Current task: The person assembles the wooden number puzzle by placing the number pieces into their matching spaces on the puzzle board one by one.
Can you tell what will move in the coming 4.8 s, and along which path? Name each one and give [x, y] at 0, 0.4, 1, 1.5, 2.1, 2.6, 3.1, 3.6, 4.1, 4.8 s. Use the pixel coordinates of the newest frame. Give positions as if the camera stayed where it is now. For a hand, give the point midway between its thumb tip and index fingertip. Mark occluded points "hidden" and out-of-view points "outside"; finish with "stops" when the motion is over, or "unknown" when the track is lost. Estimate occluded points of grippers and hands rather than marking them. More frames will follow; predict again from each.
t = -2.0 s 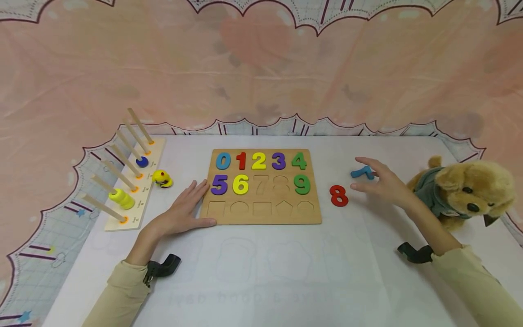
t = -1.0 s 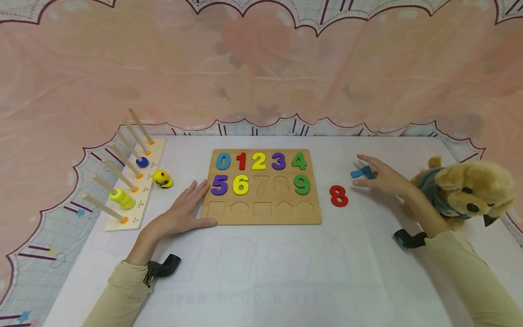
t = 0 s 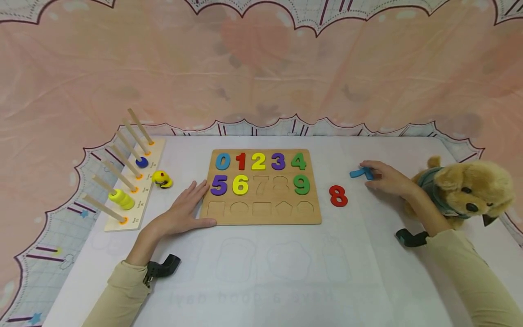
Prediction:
blue wooden number 7: [362, 173] [362, 173] [362, 173] [362, 173] [360, 169] [335, 166] [309, 164] [307, 161] [306, 165] [304, 166]
right hand: [355, 174] [358, 174] [358, 173] [358, 173] [356, 169] [333, 168] [306, 169] [300, 163] [299, 158] [294, 156]

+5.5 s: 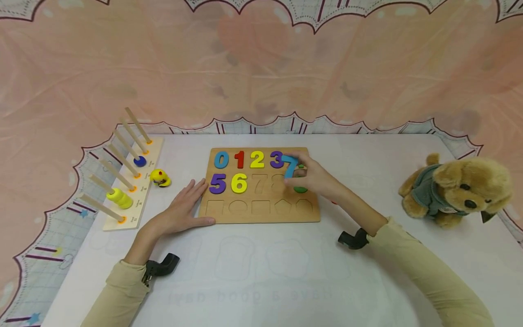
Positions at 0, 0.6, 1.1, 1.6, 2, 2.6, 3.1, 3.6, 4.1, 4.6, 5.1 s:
blue wooden number 7: [291, 165] [277, 171] [260, 180] stops
right hand: [279, 167] [264, 174] [249, 182] [247, 183] [247, 183] [246, 184] [290, 185] [321, 192] [327, 193] stops

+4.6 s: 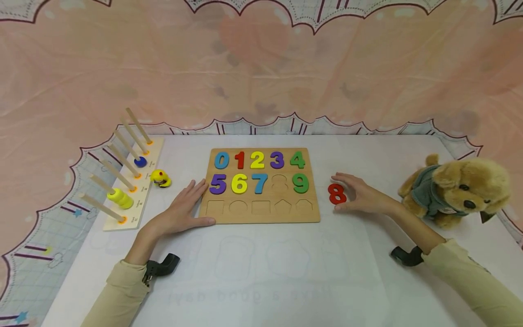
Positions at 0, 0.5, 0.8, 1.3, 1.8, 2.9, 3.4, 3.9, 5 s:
red wooden number 8: [337, 194] [337, 194] [337, 194] [337, 194] [337, 193] [331, 187] [323, 187] [291, 184] [279, 183]
right hand: [327, 193] [327, 191] [327, 194] [327, 195] [327, 194] [323, 189] [313, 189] [283, 185] [270, 187]

